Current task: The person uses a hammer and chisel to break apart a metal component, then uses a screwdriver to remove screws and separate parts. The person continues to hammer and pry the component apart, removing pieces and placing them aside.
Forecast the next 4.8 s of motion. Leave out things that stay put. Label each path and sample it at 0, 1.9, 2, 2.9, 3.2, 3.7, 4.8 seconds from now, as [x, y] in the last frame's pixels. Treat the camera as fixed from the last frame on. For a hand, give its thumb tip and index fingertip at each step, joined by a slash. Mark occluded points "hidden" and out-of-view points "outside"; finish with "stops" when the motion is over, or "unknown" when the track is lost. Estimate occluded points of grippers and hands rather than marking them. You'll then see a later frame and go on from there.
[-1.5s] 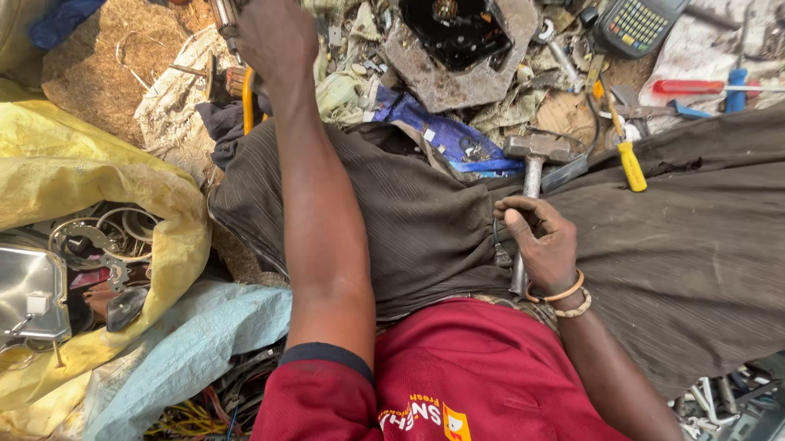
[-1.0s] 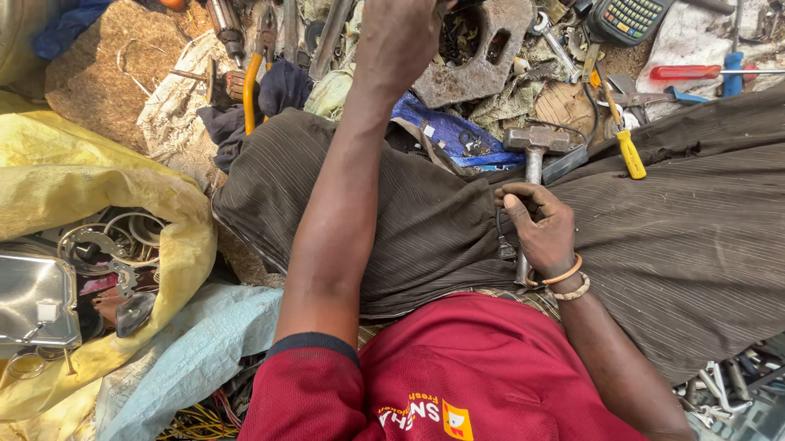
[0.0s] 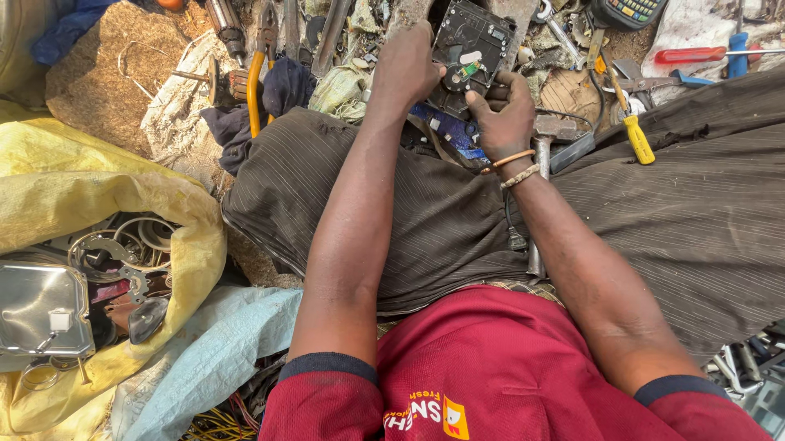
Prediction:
black hard drive casing: [472, 51] [471, 17] [471, 17] [471, 17] [471, 17] [471, 17] outside
steel-handled hammer: [541, 172] [557, 172] [550, 171] [549, 168] [779, 123] [759, 53] [514, 177]
steel chisel punch: hidden hidden hidden outside outside outside [403, 119]
right hand: [471, 95]/[494, 77] [540, 159]/[538, 149] [540, 147]/[532, 146] [540, 131]/[536, 139] [769, 43]/[774, 15] [687, 63]/[690, 70] [513, 166]/[530, 153]

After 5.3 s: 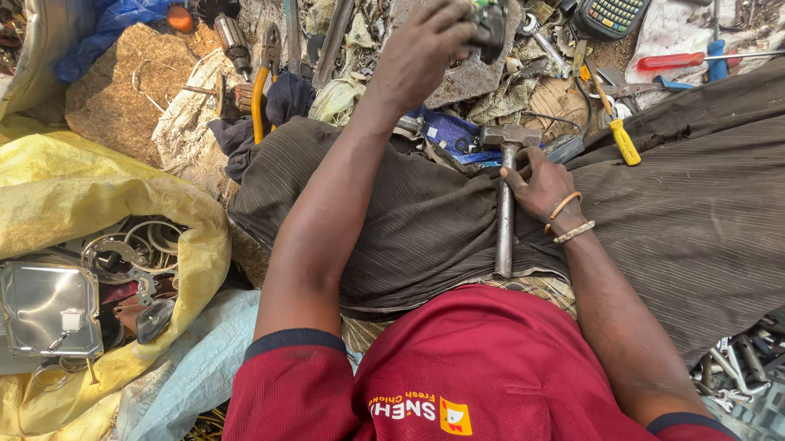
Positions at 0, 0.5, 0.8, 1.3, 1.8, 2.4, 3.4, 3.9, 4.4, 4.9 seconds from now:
black hard drive casing: [487, 25] [473, 52] [473, 52] [444, 38] [451, 48] stops
steel-handled hammer: [508, 184] [506, 185] [507, 196] [507, 196] [511, 187] [658, 90] [735, 85] [730, 81] [722, 82] [652, 83]
steel chisel punch: [408, 125] [408, 125] [416, 119] [412, 93] [433, 8] outside [442, 10] [443, 16] [407, 31] [425, 25]
left hand: [457, 41]/[461, 31] [380, 46]/[373, 43] [403, 103]/[394, 107] [399, 104]/[395, 96] outside/[448, 15] [483, 26]/[471, 7] [465, 3]/[460, 2] [483, 32]/[471, 19] [468, 21]/[452, 16] [479, 40]/[467, 22]
right hand: [502, 173]/[522, 162] [498, 170]/[519, 152] [472, 114]/[510, 54] [441, 77]/[462, 15] [500, 209]/[522, 179] [603, 132]/[605, 125] [673, 64]/[700, 63] [679, 49]/[710, 40] [654, 78]/[682, 86] [572, 55]/[605, 44]

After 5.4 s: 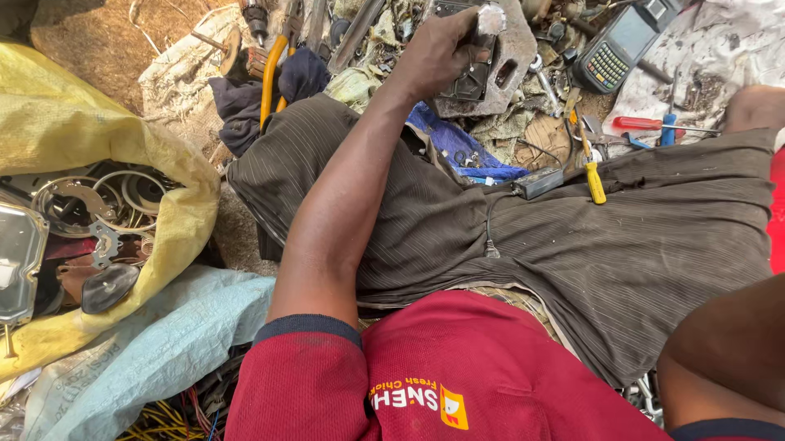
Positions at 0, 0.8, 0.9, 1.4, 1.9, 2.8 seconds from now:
steel-handled hammer: [659, 101] [625, 52] [540, 90] [739, 139] [554, 156] [506, 200]
steel chisel punch: [487, 25] [483, 37] [475, 33] [519, 16] hidden hidden
left hand: [487, 49]/[475, 37] [477, 61]/[472, 37] [477, 59]/[470, 34] [509, 39]/[502, 21] outside outside
right hand: [675, 138]/[700, 148] [525, 99]/[550, 104] [517, 119]/[540, 124] [680, 99]/[704, 107] [517, 183]/[531, 186] [527, 176]/[528, 170]

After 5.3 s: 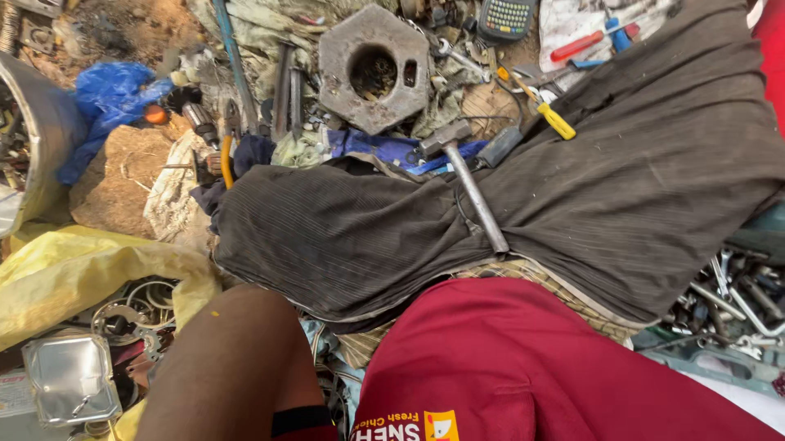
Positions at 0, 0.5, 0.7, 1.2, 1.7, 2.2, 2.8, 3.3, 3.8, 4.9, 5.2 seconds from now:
steel-handled hammer: [464, 175] [464, 175] [464, 175] [464, 175] [464, 175] [464, 175] [470, 164] [392, 112] [421, 92] [471, 182] [471, 182]
red-handled screwdriver: [594, 40] [594, 40] [594, 40] [594, 40] [594, 40] [594, 40] [594, 40] [594, 40] [594, 40] [582, 41] outside
brownish metal carburetor with cable: [438, 15] [438, 15] [438, 15] [438, 15] [428, 2] [376, 98] [381, 94] [378, 97] [385, 91] [372, 97] [387, 88]

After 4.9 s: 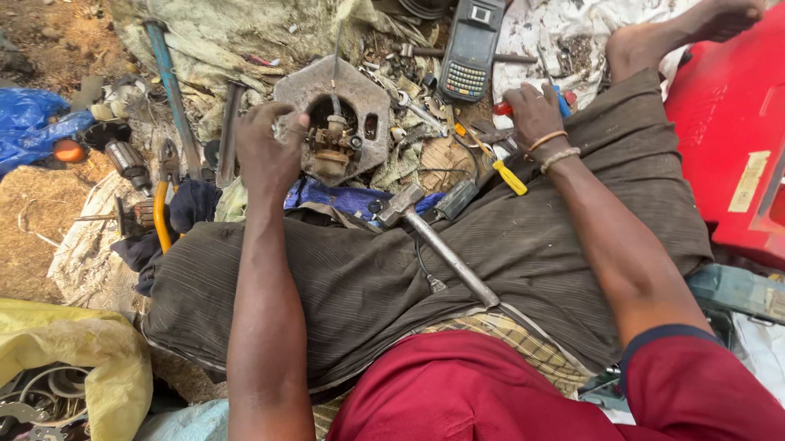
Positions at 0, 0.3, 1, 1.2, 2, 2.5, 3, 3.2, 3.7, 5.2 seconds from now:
red-handled screwdriver: [530, 105] [531, 83] [424, 65] [381, 77] [324, 123] [356, 86] [372, 85] [388, 86] [391, 95] [571, 147]
brownish metal carburetor with cable: [331, 147] [347, 139] [358, 141] [359, 140] [362, 141] [357, 137] [357, 138] [361, 142] hidden [332, 148]
left hand: [307, 116]/[293, 109] [346, 129]/[353, 104] [369, 126]/[374, 117] [368, 125]/[374, 123] [361, 125]/[372, 126] [368, 124]/[367, 122] [378, 124]/[379, 118] [377, 123]/[378, 123] [389, 126]/[359, 115] [53, 255]/[33, 258]
right hand: [509, 100]/[504, 92] [580, 35]/[553, 51] [508, 38]/[440, 65] [485, 41]/[439, 78] [397, 37]/[403, 93] [409, 8]/[420, 68] [422, 6]/[423, 51] [409, 62]/[413, 49] [344, 111]/[340, 95] [516, 146]/[531, 128]

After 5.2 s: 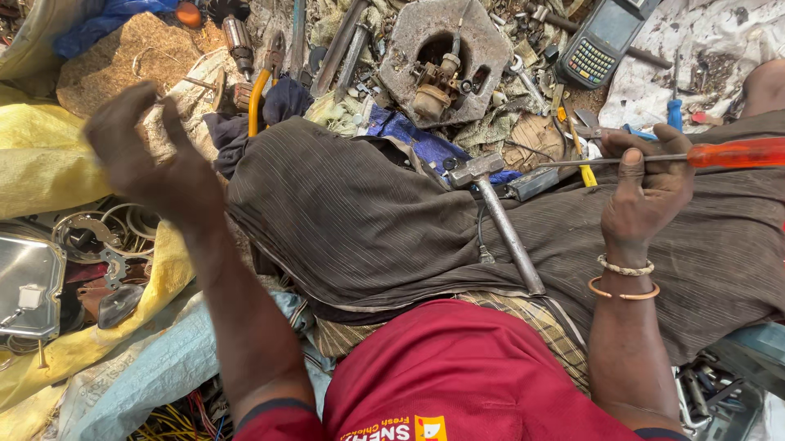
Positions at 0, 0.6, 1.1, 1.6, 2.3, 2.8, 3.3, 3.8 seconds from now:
red-handled screwdriver: [699, 156] [659, 132] [494, 165] [480, 144] stops
blue-handled screwdriver: [675, 111] [675, 111] [675, 111] [675, 111] [675, 111] [707, 66] [500, 64] [482, 55]
brownish metal carburetor with cable: [437, 88] [437, 88] [435, 94] [440, 91] [431, 98] [443, 88] [455, 93] [460, 94]
left hand: [170, 96]/[155, 92] [387, 124]/[381, 80] [420, 132]/[440, 69] [430, 130]/[435, 57] [419, 138]/[425, 66] [430, 119]/[434, 52] [472, 72]/[478, 70] [475, 72]/[480, 68]
right hand: [632, 141]/[656, 127] [609, 130]/[617, 120] [516, 157]/[498, 151] [477, 213]/[496, 203] [583, 155]/[596, 155] [694, 79]/[704, 64] [499, 74]/[514, 59] [487, 68]/[495, 39]

